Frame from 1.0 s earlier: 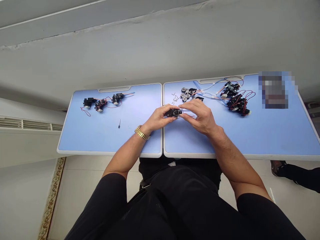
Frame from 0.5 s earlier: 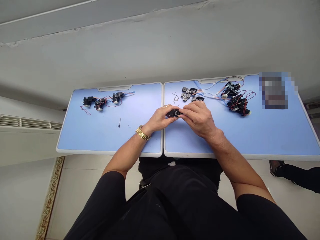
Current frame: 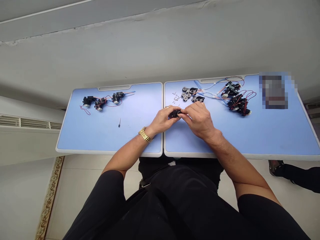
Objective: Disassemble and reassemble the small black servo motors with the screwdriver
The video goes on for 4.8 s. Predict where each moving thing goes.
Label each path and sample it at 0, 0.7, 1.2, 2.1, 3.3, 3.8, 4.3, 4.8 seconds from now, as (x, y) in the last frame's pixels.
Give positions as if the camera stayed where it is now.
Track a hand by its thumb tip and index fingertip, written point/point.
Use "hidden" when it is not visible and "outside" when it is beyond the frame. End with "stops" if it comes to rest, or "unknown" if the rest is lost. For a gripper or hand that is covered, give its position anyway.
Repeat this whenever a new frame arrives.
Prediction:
small black servo motor assembly with wires: (174, 114) (175, 113) (177, 111) (178, 112) (176, 114) (176, 113) (176, 114) (170, 108)
left hand: (180, 117)/(181, 111) (180, 115)/(181, 108) (180, 116)/(181, 108) (182, 118)/(183, 109) (182, 118)/(181, 112) (182, 119)/(181, 112) (182, 118)/(181, 113) (178, 111)/(175, 106)
right hand: (179, 114)/(181, 116) (180, 110)/(182, 115) (186, 108)/(188, 109) (185, 108)/(189, 114) (183, 113)/(182, 115) (181, 112)/(185, 117) (182, 114)/(183, 116) (183, 112)/(183, 112)

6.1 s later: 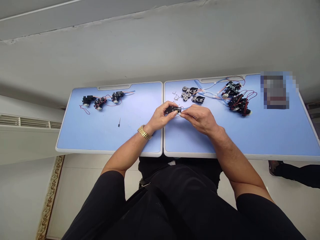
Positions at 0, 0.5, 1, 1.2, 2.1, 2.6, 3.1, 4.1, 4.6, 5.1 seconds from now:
right hand: (181, 115)/(181, 119) (183, 115)/(185, 121) (183, 115)/(186, 123) (182, 115)/(184, 122) (181, 116)/(183, 120) (181, 114)/(179, 114) (181, 114)/(179, 116) (181, 115)/(176, 117) (179, 115)/(180, 115) (178, 114)/(182, 120)

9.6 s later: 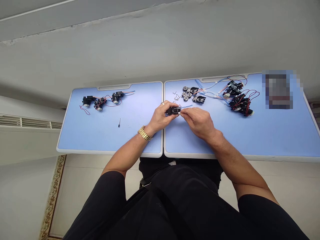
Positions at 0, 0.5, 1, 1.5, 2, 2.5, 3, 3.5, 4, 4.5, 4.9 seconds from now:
small black servo motor assembly with wires: (173, 111) (173, 111) (173, 112) (173, 112) (172, 112) (171, 110) (172, 111) (176, 115) (176, 116) (160, 102) (156, 97)
left hand: (178, 114)/(178, 108) (177, 115)/(178, 109) (177, 116)/(178, 110) (177, 117)/(178, 111) (179, 117)/(178, 111) (179, 115)/(176, 109) (181, 115)/(177, 111) (184, 122)/(181, 112) (183, 122)/(182, 114) (169, 107)/(164, 99) (163, 99)/(159, 95)
right hand: (182, 114)/(180, 116) (180, 114)/(181, 118) (181, 114)/(182, 120) (181, 115)/(180, 120) (182, 115)/(178, 117) (187, 112)/(180, 108) (183, 111)/(180, 112) (181, 113)/(185, 116) (181, 114)/(186, 116) (193, 106)/(193, 108) (190, 114)/(192, 115)

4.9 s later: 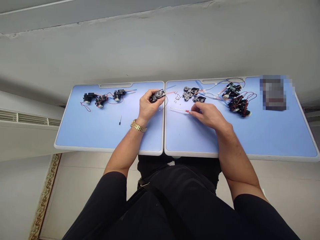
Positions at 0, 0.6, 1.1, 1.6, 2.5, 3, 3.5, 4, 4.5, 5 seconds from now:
small black servo motor assembly with wires: (158, 96) (158, 96) (160, 97) (171, 111) (174, 113) stops
small screwdriver with red and clear handle: (185, 111) (194, 103) (194, 103) (198, 100) (198, 102) stops
left hand: (165, 98)/(160, 93) (167, 98)/(162, 94) (168, 99)/(163, 95) (176, 116)/(177, 109) (178, 117)/(181, 110) stops
right hand: (190, 114)/(193, 114) (202, 102)/(200, 102) (199, 103)/(197, 103) (206, 98)/(204, 98) (206, 100)/(205, 100) (205, 101)/(204, 100) (205, 101)/(204, 100) (205, 101)/(204, 100) (204, 101)/(204, 100) (202, 103)/(201, 103)

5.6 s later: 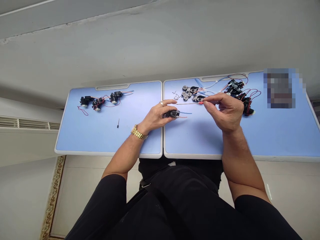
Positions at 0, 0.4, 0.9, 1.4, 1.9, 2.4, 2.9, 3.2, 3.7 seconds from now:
small screwdriver with red and clear handle: (196, 103) (195, 107) (192, 108) (191, 108) (191, 108) (191, 109) (191, 111) (190, 114) (186, 112)
left hand: (175, 118)/(178, 111) (173, 112)/(174, 107) (172, 113)/(174, 107) (172, 114)/(175, 108) (172, 114)/(175, 108) (172, 114)/(175, 109) (174, 116)/(177, 110) (178, 119)/(180, 113) (180, 122)/(183, 115)
right hand: (204, 103)/(203, 103) (205, 106)/(205, 107) (201, 108)/(200, 109) (200, 109)/(198, 111) (199, 109)/(197, 111) (198, 110)/(196, 112) (197, 113)/(195, 116) (194, 116)/(190, 119) (185, 112)/(187, 114)

